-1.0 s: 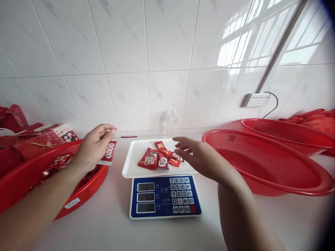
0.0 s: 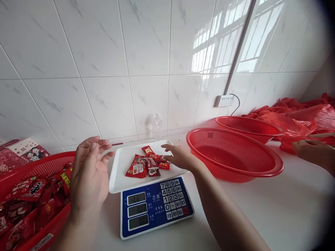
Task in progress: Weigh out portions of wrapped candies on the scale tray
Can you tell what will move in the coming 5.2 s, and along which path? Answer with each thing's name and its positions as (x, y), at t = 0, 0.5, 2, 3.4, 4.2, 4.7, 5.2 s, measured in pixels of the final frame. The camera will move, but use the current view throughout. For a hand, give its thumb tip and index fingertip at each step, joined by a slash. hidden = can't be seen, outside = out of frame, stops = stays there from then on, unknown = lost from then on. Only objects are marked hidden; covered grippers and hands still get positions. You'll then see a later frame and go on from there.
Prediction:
dark red and white candy: (151, 162) (152, 159) (159, 157) (160, 154) (160, 154) hidden hidden
slim red candy with white lettering: (162, 159) hidden (168, 156) hidden hidden (229, 163) (229, 163)
left hand: (97, 143)/(98, 140) (105, 145)/(108, 141) (102, 142)/(111, 141) (120, 146)/(124, 146) (145, 175)/(149, 172) (145, 178)/(149, 173) (145, 180)/(149, 174)
right hand: (164, 157)/(161, 146) (156, 156)/(151, 159) (166, 161)/(162, 155) (196, 143)/(189, 140) (189, 140)/(184, 137) (147, 158)/(150, 153) (172, 147)/(165, 148)

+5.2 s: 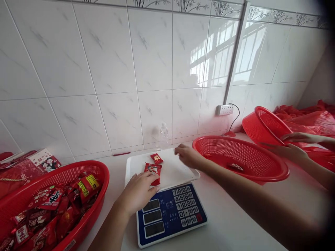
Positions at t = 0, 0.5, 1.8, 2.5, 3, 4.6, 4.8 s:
large red printed snack packet: (153, 173) (151, 174) (159, 174) hidden hidden (246, 169) (246, 169)
left hand: (160, 186)/(163, 181) (162, 185)/(163, 184) (167, 190)/(171, 179) (171, 186)/(172, 174) (148, 178)/(149, 174) unknown
right hand: (181, 155)/(175, 155) (172, 157)/(169, 153) (155, 171)/(158, 172) (198, 151)/(195, 142) (164, 162)/(161, 153) (174, 154)/(169, 148) (174, 155)/(169, 148)

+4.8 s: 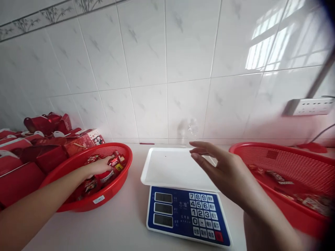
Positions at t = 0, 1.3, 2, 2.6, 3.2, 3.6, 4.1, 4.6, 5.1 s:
red packet with yellow label: (119, 165) hidden (125, 146) (179, 169) (177, 164) (172, 163) stops
slim red candy with white lettering: hidden hidden (124, 131) (153, 145) (188, 161) (191, 169) stops
left hand: (111, 169)/(115, 160) (113, 181)/(117, 165) (129, 135)/(127, 136) (184, 177)/(184, 171) (183, 172)/(177, 160) (138, 149)/(139, 148) (116, 180)/(115, 164) unknown
right hand: (192, 155)/(188, 146) (182, 161)/(180, 153) (185, 160)/(182, 152) (189, 164)/(184, 153) (191, 165)/(182, 159) (186, 163)/(183, 153) (185, 164)/(182, 156) (183, 166)/(180, 157) (182, 168)/(179, 159)

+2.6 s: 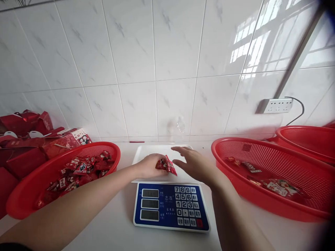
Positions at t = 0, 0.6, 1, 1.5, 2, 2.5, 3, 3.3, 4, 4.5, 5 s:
red packet with yellow label: (166, 165) (165, 160) (161, 160) stops
slim red candy with white lettering: (142, 142) (175, 157) (179, 164) stops
left hand: (170, 172)/(171, 166) (170, 167)/(166, 156) (127, 146)/(128, 146) (104, 180)/(103, 163) unknown
right hand: (175, 160)/(171, 149) (177, 160)/(170, 155) (173, 159)/(171, 149) (171, 160)/(170, 152) (170, 161)/(167, 153) (169, 163)/(167, 155) (170, 164)/(167, 157) (169, 165)/(166, 158) (170, 165)/(166, 157) (171, 158)/(169, 151) (173, 149)/(172, 142)

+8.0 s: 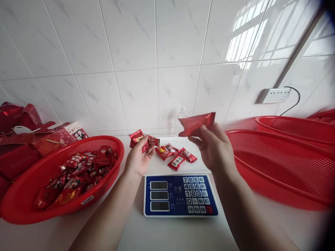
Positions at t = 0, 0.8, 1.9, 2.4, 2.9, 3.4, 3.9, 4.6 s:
large plain red packet: (197, 124) (216, 143) (184, 171) (190, 162) (194, 167) (198, 154) (214, 144) (178, 149)
dark red candy with gold print: (152, 143) (193, 171) hidden (169, 162) (173, 152) (183, 141) (176, 152) (176, 152)
small red candy with white characters: (137, 137) (175, 153) (156, 148) (157, 147) (158, 146) (146, 140) (156, 143) (159, 141)
left hand: (148, 136)/(147, 137) (188, 161)/(190, 153) (166, 150)/(164, 150) (175, 167)/(175, 167) (171, 156)/(173, 149) (157, 136)/(155, 139) (163, 140)/(154, 129) (167, 143)/(170, 140)
right hand: (200, 125)/(196, 123) (227, 149)/(232, 150) (180, 159)/(177, 164) (186, 153)/(181, 156) (183, 139)/(177, 139) (188, 136)/(188, 141) (221, 117)/(207, 122) (183, 141)/(180, 134)

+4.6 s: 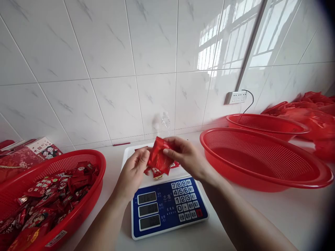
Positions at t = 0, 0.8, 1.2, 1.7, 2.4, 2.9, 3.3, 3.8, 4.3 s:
large plain red packet: (161, 156) (173, 136) (155, 147) (135, 138) (138, 140) (154, 149) (156, 158) (114, 141) (74, 199)
small red candy with white characters: (141, 151) (143, 161) (144, 166) stops
left hand: (149, 152)/(153, 147) (151, 159)/(150, 148) (147, 150)/(149, 145) (127, 142)/(129, 142) (130, 144)/(133, 141) (146, 151)/(146, 147) (154, 155)/(155, 154) (110, 147)/(110, 144) (70, 201)/(64, 203)
right hand: (165, 147)/(162, 141) (180, 135)/(183, 134) (167, 146)/(167, 143) (158, 171)/(151, 164) (175, 162)/(170, 161) (168, 158)/(160, 143) (160, 154)/(161, 166) (166, 150)/(162, 145) (166, 153)/(162, 149)

